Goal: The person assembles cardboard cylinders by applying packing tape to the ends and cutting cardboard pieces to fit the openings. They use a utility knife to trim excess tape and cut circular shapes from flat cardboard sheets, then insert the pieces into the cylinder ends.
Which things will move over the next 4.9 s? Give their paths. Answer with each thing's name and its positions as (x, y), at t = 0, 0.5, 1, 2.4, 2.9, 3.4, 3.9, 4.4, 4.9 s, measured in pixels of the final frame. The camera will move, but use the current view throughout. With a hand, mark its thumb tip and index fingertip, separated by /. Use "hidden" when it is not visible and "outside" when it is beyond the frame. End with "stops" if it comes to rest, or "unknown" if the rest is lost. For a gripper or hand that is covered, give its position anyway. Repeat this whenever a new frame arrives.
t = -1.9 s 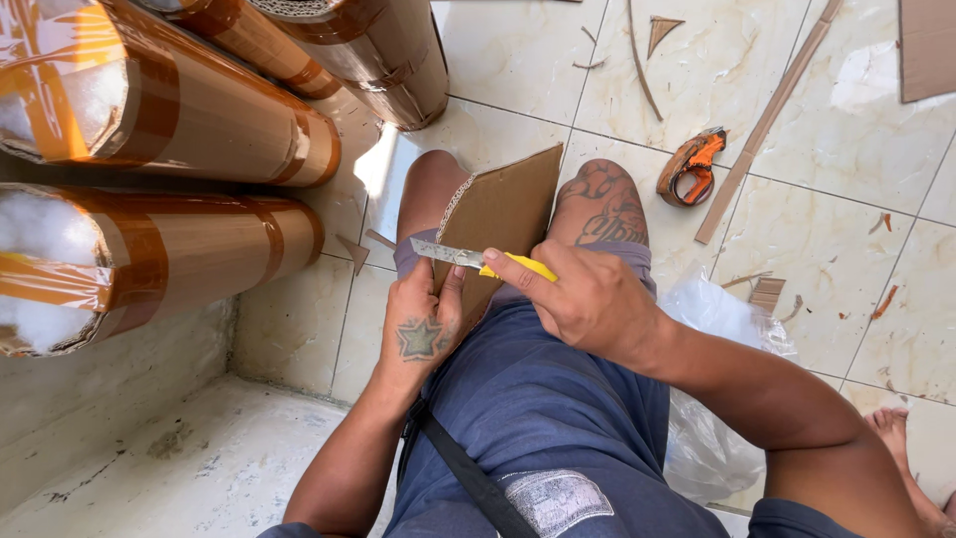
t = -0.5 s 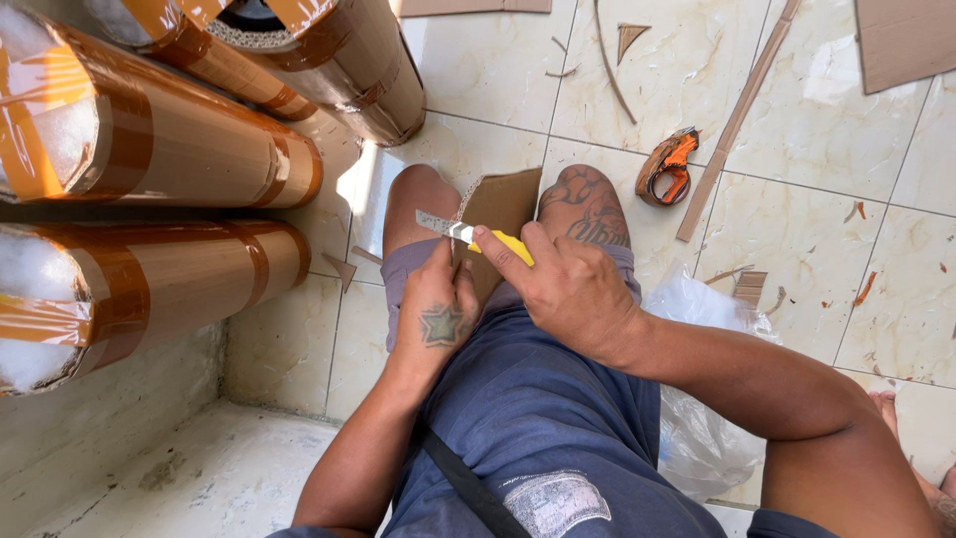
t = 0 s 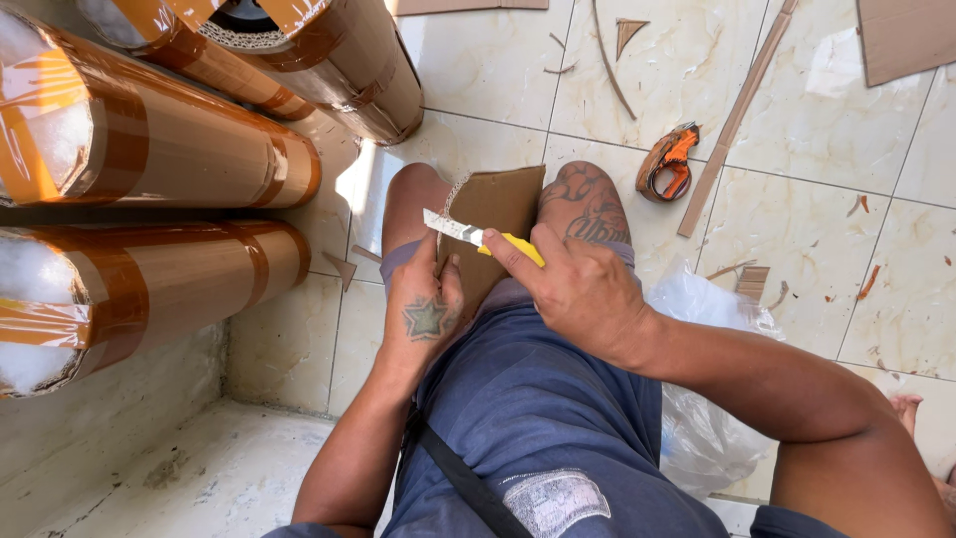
yellow utility knife: (496, 242) (503, 239) (488, 225) (445, 250) (434, 254) (447, 247) (449, 240) (455, 234) (510, 175)
brown cardboard sheet with red lettering: (490, 224) (489, 223) (491, 242) (455, 265) (450, 265) (453, 258) stops
left hand: (451, 258)/(448, 226) (453, 262)/(449, 223) (447, 267)/(441, 221) (396, 250)/(388, 257) (392, 272)/(392, 272) (380, 269)/(380, 271) (389, 270)/(388, 275) (391, 268)/(390, 274) (370, 267)/(375, 272)
right hand: (536, 269)/(484, 229) (539, 262)/(493, 223) (531, 257)/(484, 212) (486, 275)/(438, 239) (480, 276)/(429, 237) (483, 270)/(443, 237) (487, 255)/(435, 226) (494, 245)/(442, 221) (506, 192)/(506, 173)

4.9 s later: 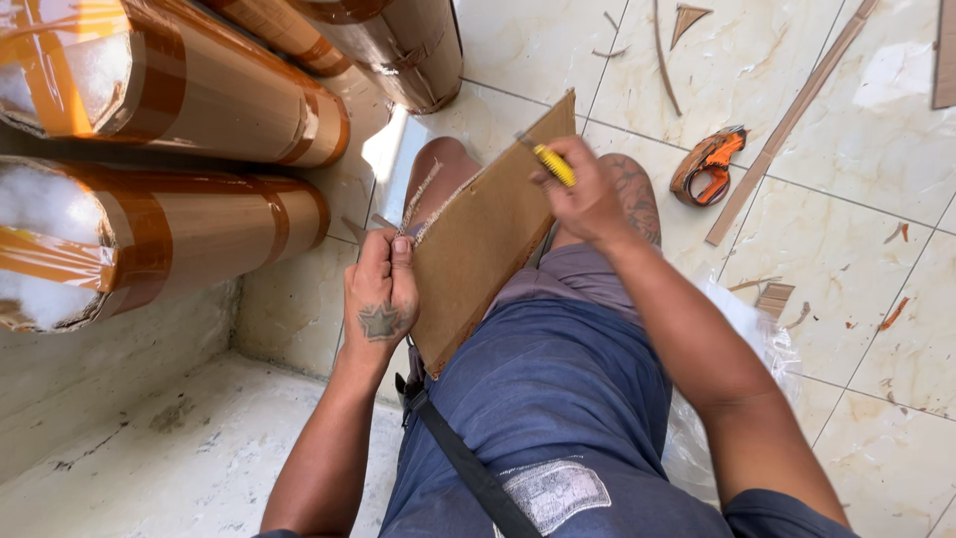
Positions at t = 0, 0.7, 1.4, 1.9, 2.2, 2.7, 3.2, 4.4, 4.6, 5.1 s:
yellow utility knife: (551, 160) (492, 171) (653, 101) (667, 74) (660, 68) (648, 71) (631, 67) (566, 122) (559, 147) (522, 160)
brown cardboard sheet with red lettering: (481, 239) (457, 232) (477, 131) (546, 105) (542, 105) (532, 111) (527, 105) (493, 117) (488, 119) (470, 137)
left hand: (399, 241)/(403, 246) (406, 229)/(400, 212) (481, 42)/(485, 1) (583, 15)/outside (584, 22)/outside (574, 29)/outside (564, 27)/outside (516, 35)/outside (502, 37)/outside (473, 45)/outside
right hand: (544, 178)/(547, 157) (489, 189)/(486, 153) (630, 151)/(682, 72) (653, 112)/(691, 42) (650, 108)/(683, 39) (641, 105)/(670, 30) (619, 115)/(651, 48) (552, 158)/(584, 104) (545, 157)/(585, 110) (511, 186)/(543, 137)

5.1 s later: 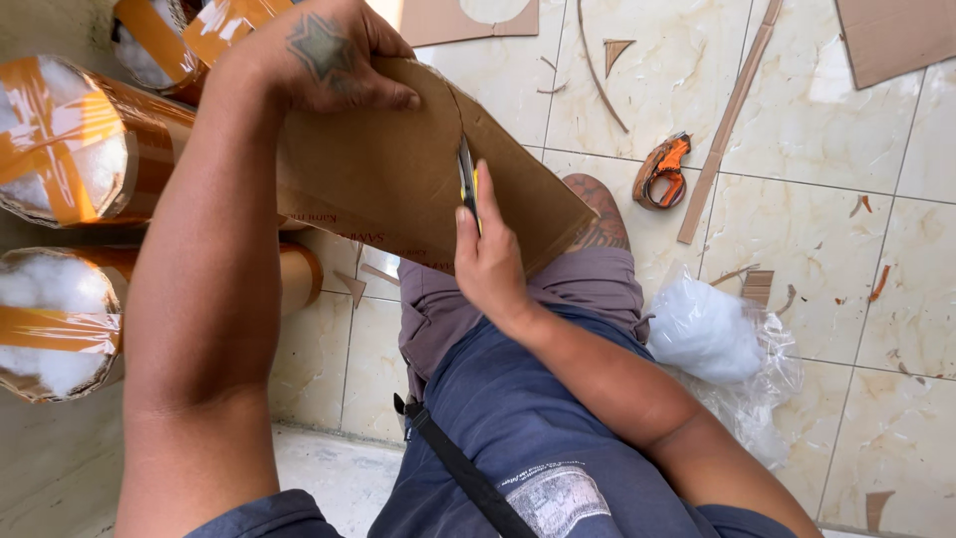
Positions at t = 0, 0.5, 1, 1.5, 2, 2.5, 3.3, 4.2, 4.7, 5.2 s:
yellow utility knife: (469, 190) (452, 215) (519, 209) (524, 249) (535, 267) (547, 287) (532, 294) (566, 262) (561, 285) (570, 295)
brown cardboard sheet with red lettering: (418, 176) (397, 182) (535, 165) (557, 202) (565, 212) (561, 219) (543, 209) (433, 165) (446, 178) (429, 181)
left hand: (405, 101)/(408, 65) (371, 115)/(364, 81) (434, 236)/(414, 203) (458, 261)/(456, 254) (458, 268)/(461, 257) (456, 267)/(457, 255) (430, 270)/(430, 263) (462, 293)/(458, 280) (461, 302)/(459, 291) (457, 306)/(451, 294)
right hand: (462, 214)/(484, 168) (448, 230)/(460, 180) (545, 236)/(514, 191) (550, 278)/(521, 234) (554, 297)/(538, 252) (551, 304)/(542, 259) (540, 317)/(535, 275) (588, 302)/(543, 246) (598, 319)/(562, 266) (595, 325)/(571, 273)

